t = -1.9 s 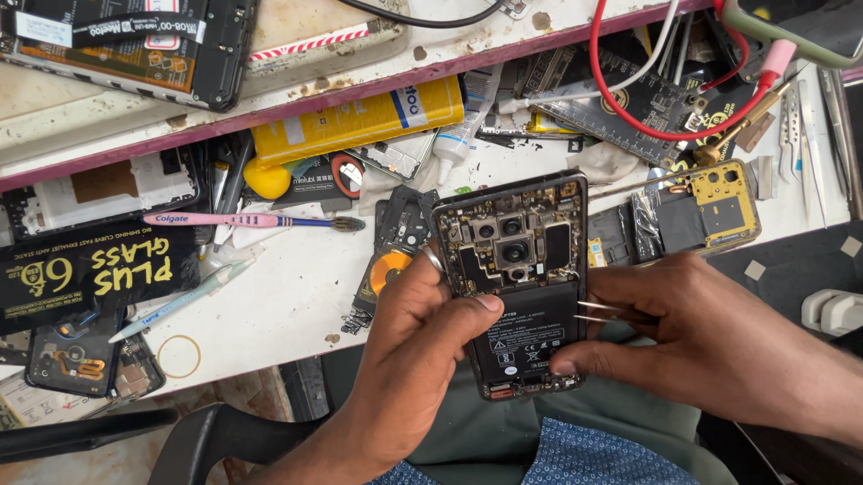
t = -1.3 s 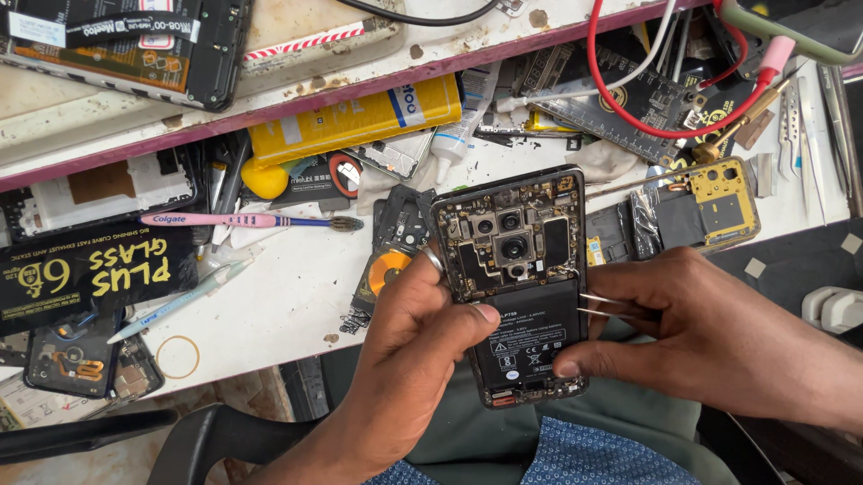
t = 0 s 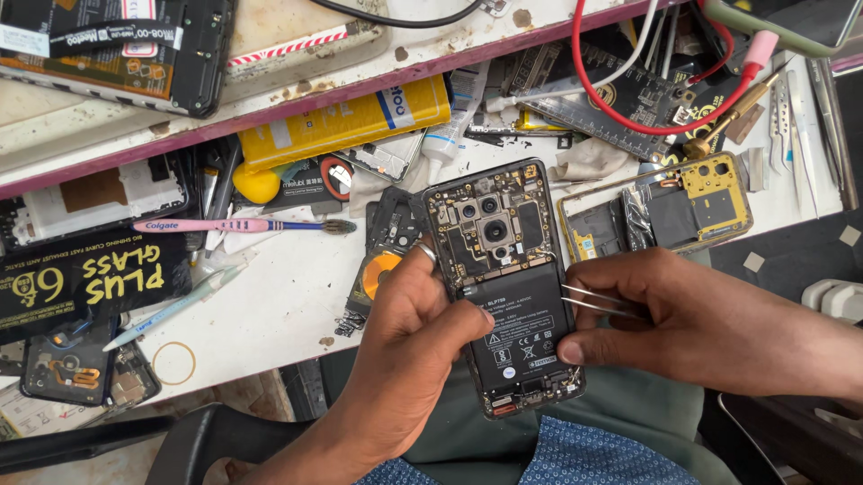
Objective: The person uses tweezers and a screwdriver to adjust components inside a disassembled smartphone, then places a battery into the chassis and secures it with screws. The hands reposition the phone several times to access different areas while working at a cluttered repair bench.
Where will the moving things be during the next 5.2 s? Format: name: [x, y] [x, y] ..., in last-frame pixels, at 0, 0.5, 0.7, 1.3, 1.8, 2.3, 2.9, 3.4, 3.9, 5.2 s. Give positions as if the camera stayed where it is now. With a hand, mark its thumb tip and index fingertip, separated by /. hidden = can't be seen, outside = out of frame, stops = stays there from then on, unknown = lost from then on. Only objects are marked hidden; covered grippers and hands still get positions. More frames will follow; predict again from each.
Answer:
opened smartphone with exposed battery: [506, 286] [518, 290] [504, 288] [374, 274] [358, 302] [352, 300] [354, 321] [346, 329] [371, 307] [519, 234]
metal tweezers: [607, 302] [613, 310] [613, 300] [585, 223] [557, 181] [527, 212] [462, 232] [453, 234] [509, 189] hidden
small black speaker cover: hidden hidden hidden [431, 226] [431, 226] [431, 226] [422, 221] [421, 221] [445, 203] [665, 283]
left hand: [484, 312]/[491, 255] [484, 283]/[501, 253] [470, 282]/[483, 265] [338, 253]/[335, 255] [319, 255]/[345, 243] [302, 251]/[338, 244] [303, 268]/[342, 270] [293, 274]/[337, 276] [317, 255]/[357, 257] [516, 259]/[503, 198]
right hand: [558, 356]/[546, 337] [559, 354]/[559, 351] [570, 336]/[585, 332] [552, 246]/[562, 220] [557, 204]/[577, 196] [522, 241]/[531, 225] [448, 266]/[411, 168] [437, 267]/[414, 171] [473, 260]/[412, 149] [696, 272]/[684, 278]

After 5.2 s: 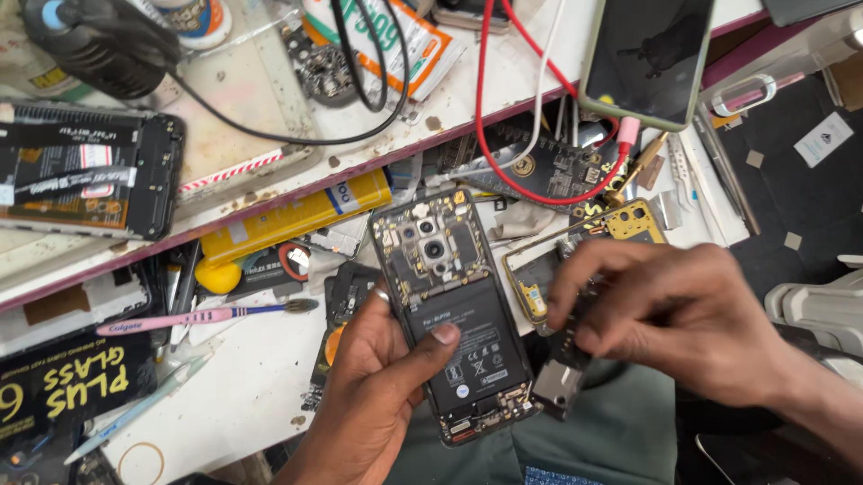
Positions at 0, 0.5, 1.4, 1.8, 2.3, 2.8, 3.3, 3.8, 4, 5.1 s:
opened smartphone with exposed battery: [453, 313] [443, 283] [449, 281] [451, 284] [452, 285] [460, 298] [466, 301] [452, 286] [448, 283] [445, 276]
metal tweezers: hidden [641, 276] [607, 379] [608, 382] [598, 380] [605, 355] [608, 355] [580, 334] [583, 329] [603, 369]
small black speaker cover: [569, 357] [535, 324] [506, 389] [509, 391] [507, 390] [507, 393] [510, 397] [507, 394] [507, 392] [503, 403]
left hand: [449, 340]/[437, 277] [438, 326]/[436, 247] [449, 408]/[440, 253] [462, 405]/[441, 255] [466, 407]/[437, 248] [469, 400]/[448, 260] [472, 405]/[457, 264] [462, 411]/[439, 257] [462, 412]/[442, 264] [454, 413]/[433, 267]
right hand: [593, 345]/[584, 351] [570, 323]/[554, 280] [551, 405]/[542, 351] [551, 410]/[542, 361] [550, 407]/[536, 345] [558, 403]/[559, 347] [563, 412]/[577, 361] [542, 389]/[526, 349] [543, 384]/[530, 357] [554, 401]/[520, 411]

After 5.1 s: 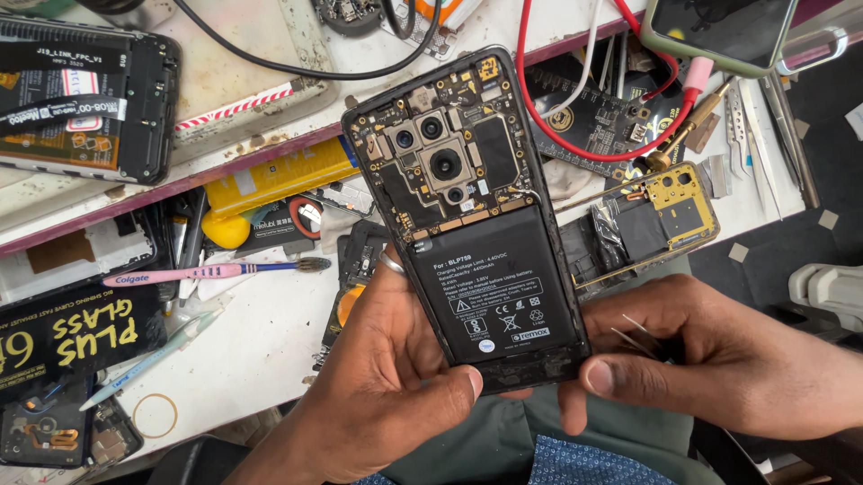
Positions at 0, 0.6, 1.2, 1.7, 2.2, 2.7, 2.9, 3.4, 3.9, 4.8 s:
opened smartphone with exposed battery: [472, 229] [472, 225] [465, 234] [470, 231] [473, 229] [488, 208] [490, 208] [479, 206] [416, 212] [373, 304]
metal tweezers: [642, 338] [649, 338] [622, 313] [614, 303] [622, 304] [632, 310] [634, 310] [631, 328] [574, 303] [540, 381]
small black speaker cover: [529, 368] [534, 362] [526, 353] [519, 346] [522, 345] [526, 339] [527, 337] [521, 349] [467, 346] [271, 367]
left hand: [477, 375]/[458, 219] [476, 381]/[444, 215] [483, 377]/[453, 226] [474, 361]/[467, 219] [476, 372]/[470, 218] [475, 365]/[443, 212] [493, 361]/[456, 212] [482, 359]/[463, 226] [412, 389]/[404, 232] [232, 330]/[273, 308]
right hand: [584, 369]/[544, 377] [586, 386]/[542, 376] [565, 345]/[529, 363] [565, 331]/[534, 356] [571, 334]/[547, 362] [570, 339]/[548, 342] [575, 341]/[544, 343] [568, 355]/[543, 355] [520, 328]/[500, 343] [473, 223]/[467, 217]

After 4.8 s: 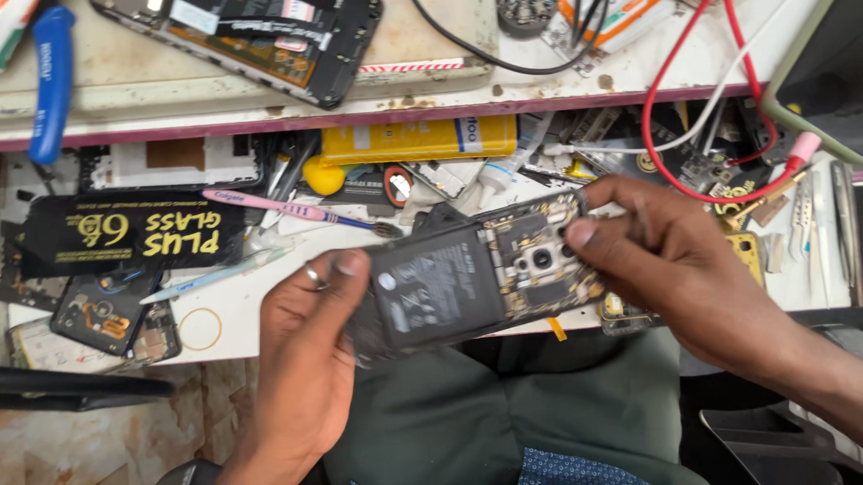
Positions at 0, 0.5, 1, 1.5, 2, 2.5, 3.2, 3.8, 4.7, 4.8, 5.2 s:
opened smartphone with exposed battery: [472, 280] [437, 336] [502, 359] [501, 326] [469, 327] [462, 335] [463, 334] [464, 340] [485, 345] stops
metal tweezers: [607, 393] [580, 429] [663, 260] hidden hidden hidden hidden hidden hidden hidden hidden
small black speaker cover: [364, 310] [436, 228] [521, 260] [500, 220] [449, 227] [444, 237] [443, 236] [447, 239] [480, 249] stops
silver screwdriver with red cap: hidden [578, 233] [578, 233] [578, 233] [578, 233] [556, 233] [625, 207] [627, 221] [604, 253] [599, 256] [619, 256]
left hand: [348, 264]/[380, 258] [411, 233]/[441, 243] [490, 257]/[535, 272] [467, 221]/[545, 261] [440, 226]/[483, 255] [438, 229]/[480, 256] [444, 227]/[484, 261] [445, 236]/[489, 274] [461, 241]/[512, 268] [461, 235]/[515, 264] [449, 232]/[509, 259]
right hand: [584, 234]/[569, 231] [549, 457]/[554, 472] [677, 279]/[685, 274] [671, 269]/[664, 244] [617, 262]/[603, 228] [590, 249]/[559, 201] [610, 221]/[647, 189] [619, 233]/[655, 213] [601, 259]/[642, 234] [595, 264]/[633, 240] [612, 260]/[654, 235]

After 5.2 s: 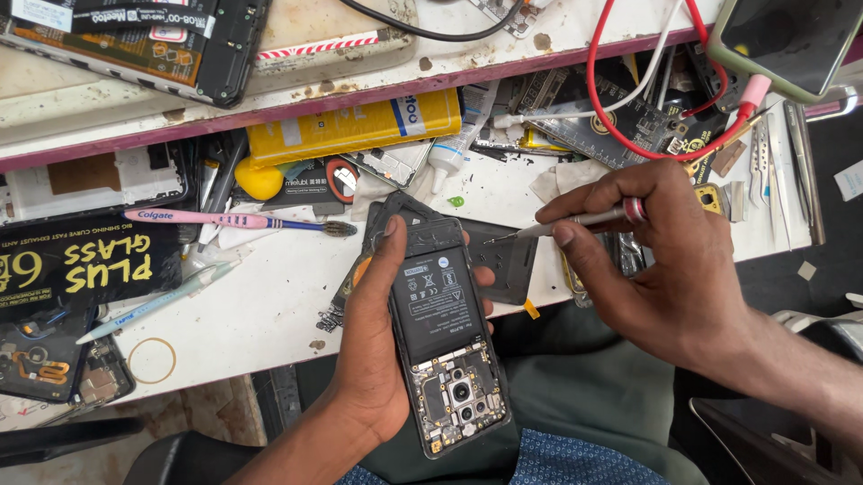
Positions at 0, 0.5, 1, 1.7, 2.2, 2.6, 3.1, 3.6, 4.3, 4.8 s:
opened smartphone with exposed battery: [445, 333] [448, 333] [447, 329] [422, 325] [425, 317] [426, 312] [426, 308] [453, 334] [455, 340] [453, 342]
small black speaker cover: [426, 236] [436, 238] [434, 234] [401, 224] [400, 221] [396, 216] [399, 210] [451, 237] [456, 242] [450, 259]
silver screwdriver with red cap: [569, 224] [557, 238] [560, 229] [540, 233] [581, 206] [591, 226] [576, 253] [617, 209] [616, 208] [630, 245]
left hand: [389, 223]/[461, 241] [398, 222]/[475, 243] [398, 220]/[463, 245] [362, 209]/[426, 236] [366, 207]/[429, 234] [363, 204]/[429, 231] [361, 205]/[431, 223] [427, 238]/[489, 253] [431, 245]/[495, 261] [496, 299]/[499, 278]
right hand: [563, 229]/[601, 197] [547, 250]/[579, 216] [548, 240]/[582, 203] [533, 247]/[561, 215] [578, 209]/[607, 180] [590, 224]/[612, 192] [581, 252]/[596, 226] [635, 191]/[662, 168] [627, 196]/[657, 167] [618, 242]/[675, 204]

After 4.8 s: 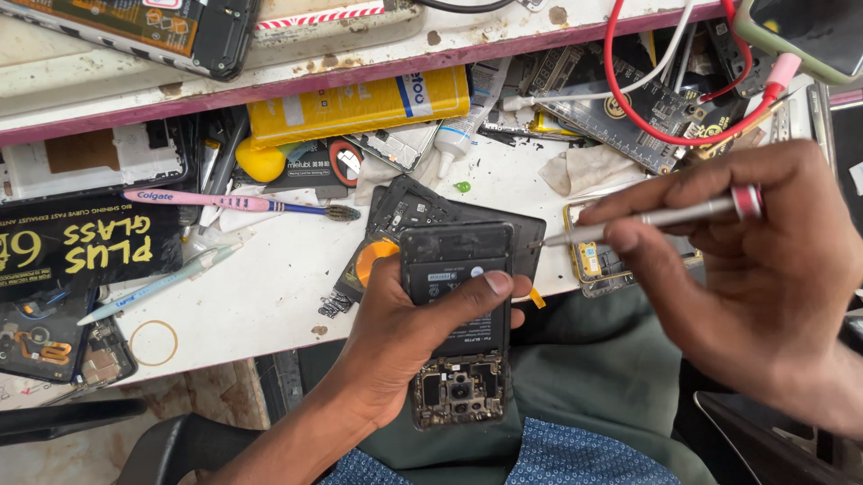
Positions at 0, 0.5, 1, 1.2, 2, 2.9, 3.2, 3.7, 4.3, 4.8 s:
opened smartphone with exposed battery: [457, 327] [451, 334] [452, 334] [458, 338] [465, 368] [449, 363] [431, 353] [421, 341] [426, 343] [430, 343]
small black speaker cover: [456, 242] [447, 257] [450, 255] [452, 250] [456, 263] [446, 254] [432, 250] [413, 235] [419, 238] [422, 241]
silver screwdriver with red cap: [647, 221] [647, 294] [598, 306] [561, 303] [564, 261] [572, 251] [562, 252] [551, 225] [547, 227] [563, 220]
left hand: [502, 283]/[506, 263] [497, 281]/[497, 280] [496, 279]/[500, 281] [495, 287]/[499, 277] [497, 305]/[503, 289] [483, 298]/[489, 286] [468, 288]/[475, 273] [448, 274]/[457, 261] [455, 274]/[460, 260] [457, 279]/[466, 262]
right hand: [631, 224]/[694, 183] [624, 297]/[684, 307] [590, 312]/[649, 346] [562, 306]/[585, 299] [534, 292]/[557, 235] [555, 283]/[564, 236] [538, 271]/[574, 244] [533, 245]/[556, 219] [530, 250]/[551, 220] [540, 243]/[564, 205]

